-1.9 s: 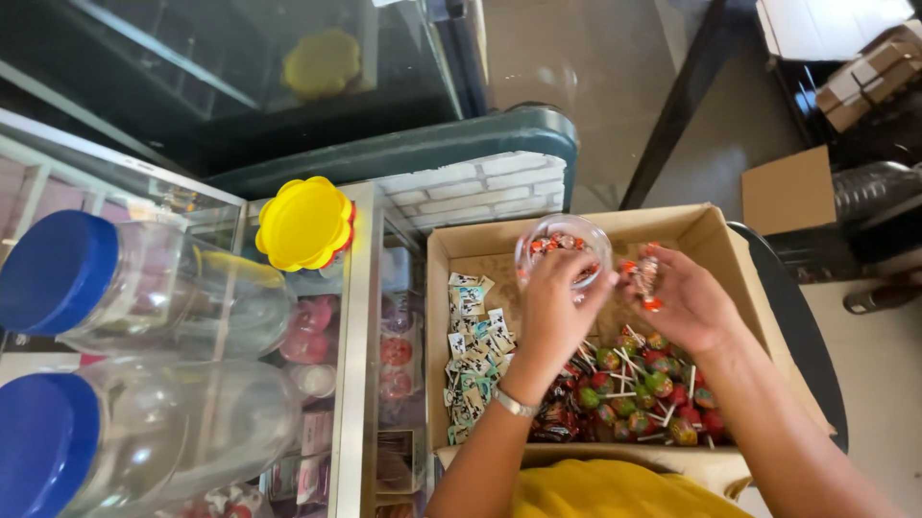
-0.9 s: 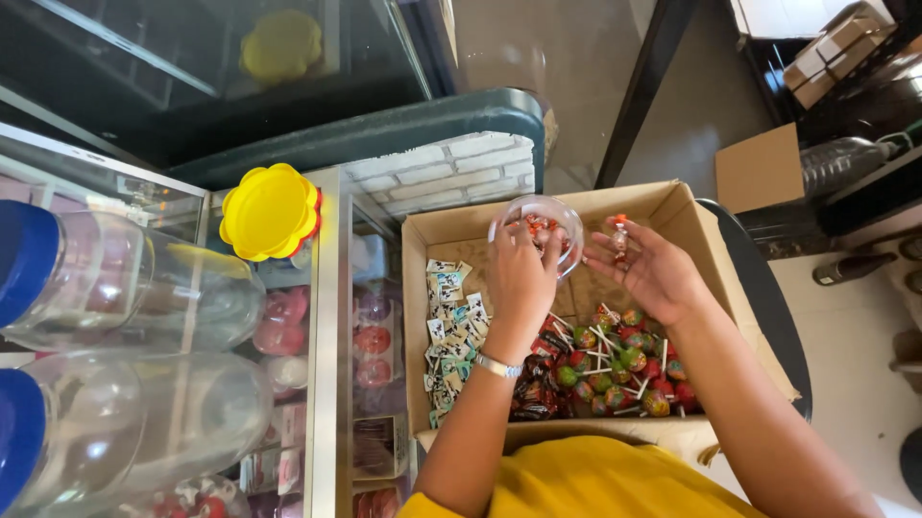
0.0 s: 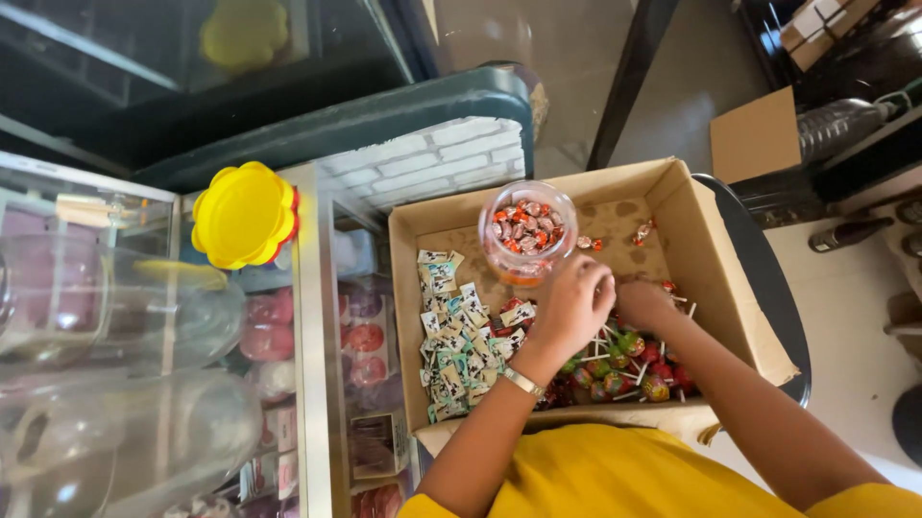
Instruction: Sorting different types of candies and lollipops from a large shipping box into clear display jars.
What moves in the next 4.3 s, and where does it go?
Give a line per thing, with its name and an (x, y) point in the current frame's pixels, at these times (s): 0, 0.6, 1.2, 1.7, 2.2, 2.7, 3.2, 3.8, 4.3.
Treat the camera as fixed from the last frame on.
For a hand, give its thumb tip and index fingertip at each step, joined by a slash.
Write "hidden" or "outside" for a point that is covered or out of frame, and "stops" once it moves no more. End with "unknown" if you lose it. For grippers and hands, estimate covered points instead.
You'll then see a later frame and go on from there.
small bunch of orange wrapped candies: hidden hidden (576, 301) (573, 320) (527, 214) hidden hidden hidden hidden
few orange wrapped candies: hidden hidden hidden hidden hidden (660, 234) (556, 213) hidden hidden
left hand: (611, 281)/(605, 280) (590, 276)/(582, 291) (565, 275)/(582, 285) (565, 299)/(579, 306) (499, 195)/(513, 184) (502, 212)/(521, 202) (488, 220)/(508, 208) (636, 262)/(630, 235) (601, 275)/(603, 262)
right hand: (617, 310)/(616, 298) (608, 282)/(620, 274) (656, 301)/(655, 299) (660, 301)/(663, 300) (674, 293)/(672, 297) (659, 235)/(693, 241) (543, 232)/(549, 207) (644, 267)/(642, 247) (646, 288)/(646, 273)

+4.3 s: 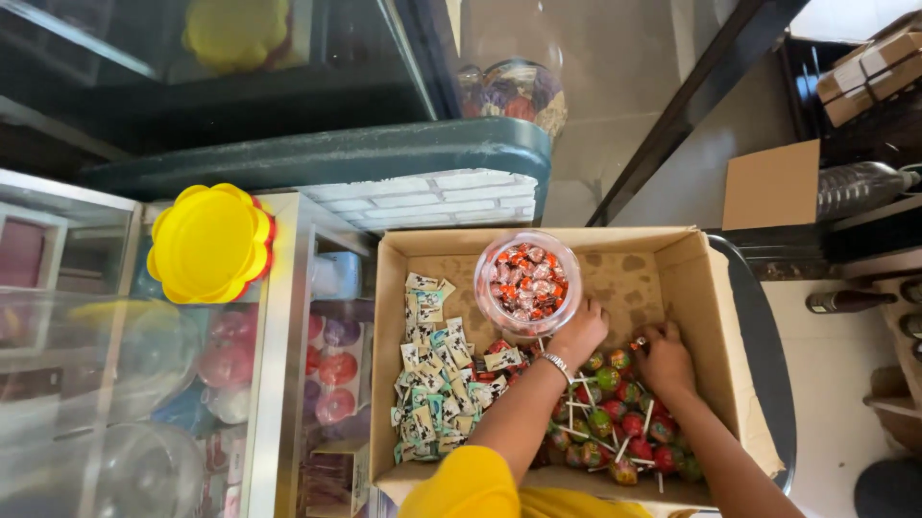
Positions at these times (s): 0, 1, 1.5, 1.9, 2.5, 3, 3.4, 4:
clear jar of orange wrapped candies: (527, 286) (531, 293) (529, 285) (512, 303) (525, 283) (526, 294) (529, 292) (536, 298)
yellow flower-shaped lid with red handle: (210, 243) (210, 243) (205, 237) (394, 223) (537, 275) (526, 281) (535, 271) (544, 274)
left hand: (592, 325)/(596, 311) (483, 312)/(461, 279) (300, 242)/(262, 226) (414, 258)/(392, 235) (503, 305)/(488, 260) (556, 344)/(488, 264) stops
right hand: (636, 346)/(638, 329) (545, 292)/(564, 241) (520, 330)/(517, 292) (516, 336)/(531, 268) (534, 324)/(542, 217) (531, 331)/(512, 237) (513, 274)/(574, 263) (563, 326)/(576, 316)

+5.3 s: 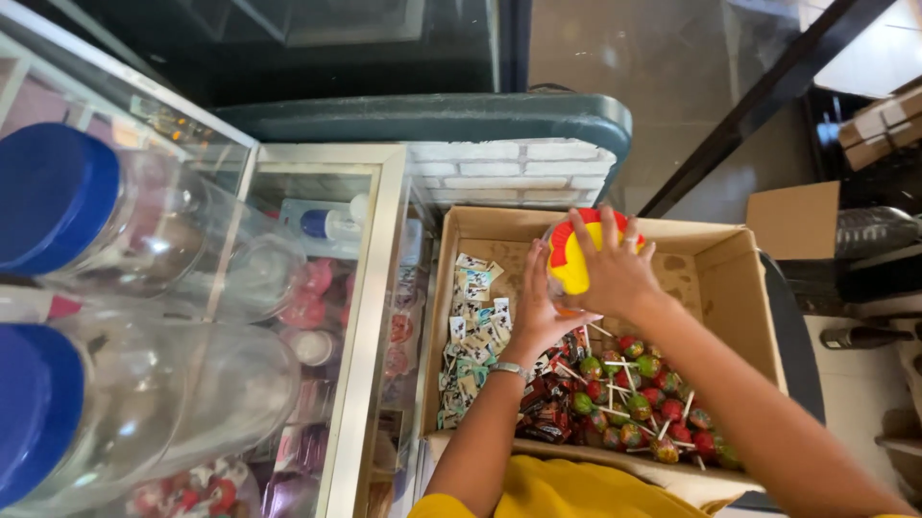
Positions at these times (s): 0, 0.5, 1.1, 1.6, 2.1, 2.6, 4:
clear jar of orange wrapped candies: (579, 273) (584, 276) (580, 270) (581, 272) (585, 280) (281, 149) hidden
yellow flower-shaped lid with red handle: (591, 252) (601, 252) (595, 251) (596, 248) (608, 273) (268, 140) hidden
left hand: (598, 315)/(545, 241) (601, 314)/(547, 238) (599, 312)/(547, 238) (597, 315)/(546, 247) (609, 326)/(550, 247) (408, 209)/(304, 189) (517, 478)/(483, 427)
right hand: (557, 294)/(574, 206) (623, 282)/(618, 291) (568, 290)/(560, 235) (553, 270)/(568, 215) (583, 319)/(562, 226) (428, 187)/outside (389, 423)/(384, 380)

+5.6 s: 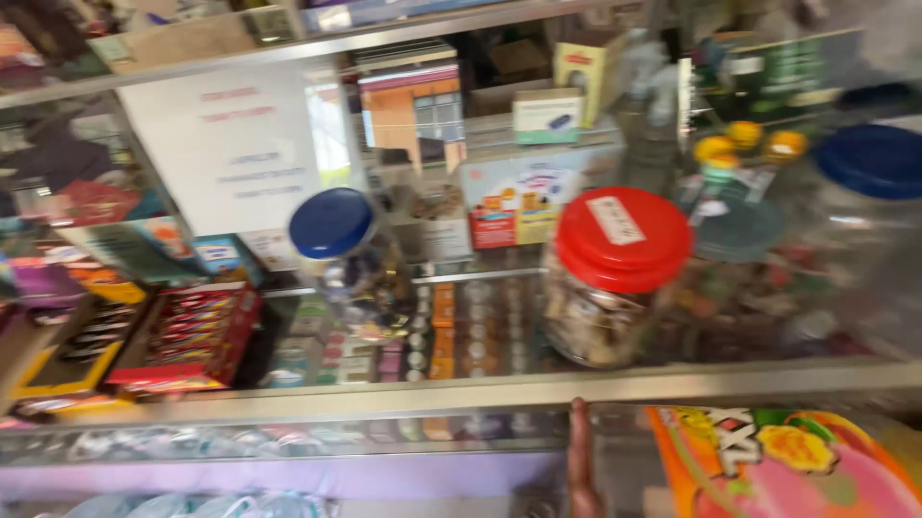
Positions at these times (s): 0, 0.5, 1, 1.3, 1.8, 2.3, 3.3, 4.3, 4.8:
clear jar with orange XXL label: (756, 463) outside outside outside outside outside outside outside outside
yellow flower-shaped lid with red handle: hidden hidden hidden outside hidden outside (683, 388) (639, 316) (569, 289)
left hand: (616, 507)/(605, 451) outside outside outside outside outside (606, 491)/(626, 496) (551, 496)/(576, 507) (609, 490)/(626, 487)

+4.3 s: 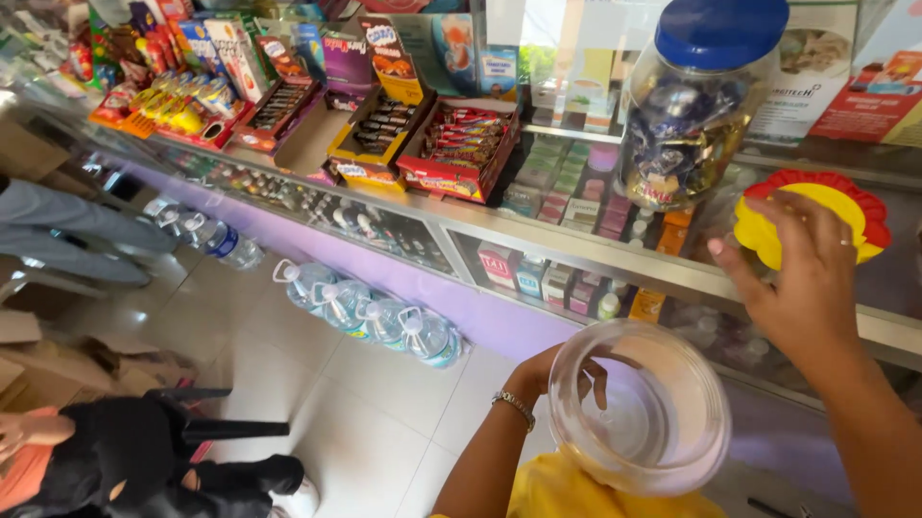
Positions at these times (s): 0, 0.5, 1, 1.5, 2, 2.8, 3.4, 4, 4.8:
clear jar with orange XXL label: (637, 407) (763, 463) outside outside outside outside outside outside outside
yellow flower-shaped lid with red handle: (811, 220) (732, 162) (732, 162) hidden hidden hidden hidden hidden hidden
left hand: (614, 358)/(633, 375) (680, 375)/(695, 378) outside outside outside outside outside outside outside
right hand: (716, 252)/(754, 213) outside/(792, 415) outside outside outside outside outside outside outside

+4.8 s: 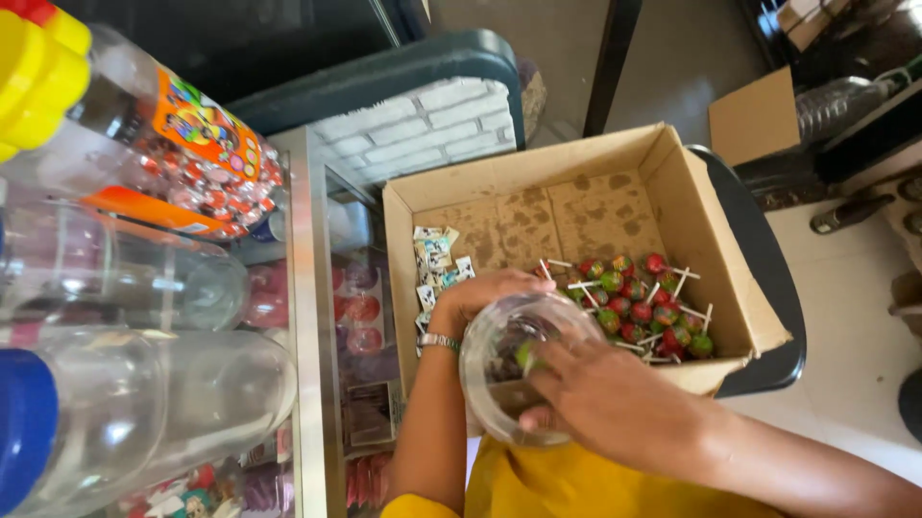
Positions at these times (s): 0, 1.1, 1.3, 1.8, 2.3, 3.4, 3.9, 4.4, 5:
clear jar with orange XXL label: (530, 367) (636, 194) (658, 188) stops
green lollipop: (529, 354) (641, 199) (658, 202) (658, 202) (658, 202) hidden hidden hidden hidden
left hand: (548, 283)/(554, 301) (575, 315)/(570, 313) (589, 347)/(582, 331) (579, 333)/(589, 300) (583, 328)/(588, 293) (642, 176)/(641, 162) (670, 210)/(668, 207) (609, 319)/(612, 307) (614, 321)/(624, 311)
right hand: (537, 420)/(544, 386) (626, 240)/(634, 215) (631, 246)/(642, 202) (651, 307)/(644, 295) (639, 221)/(652, 211) unknown

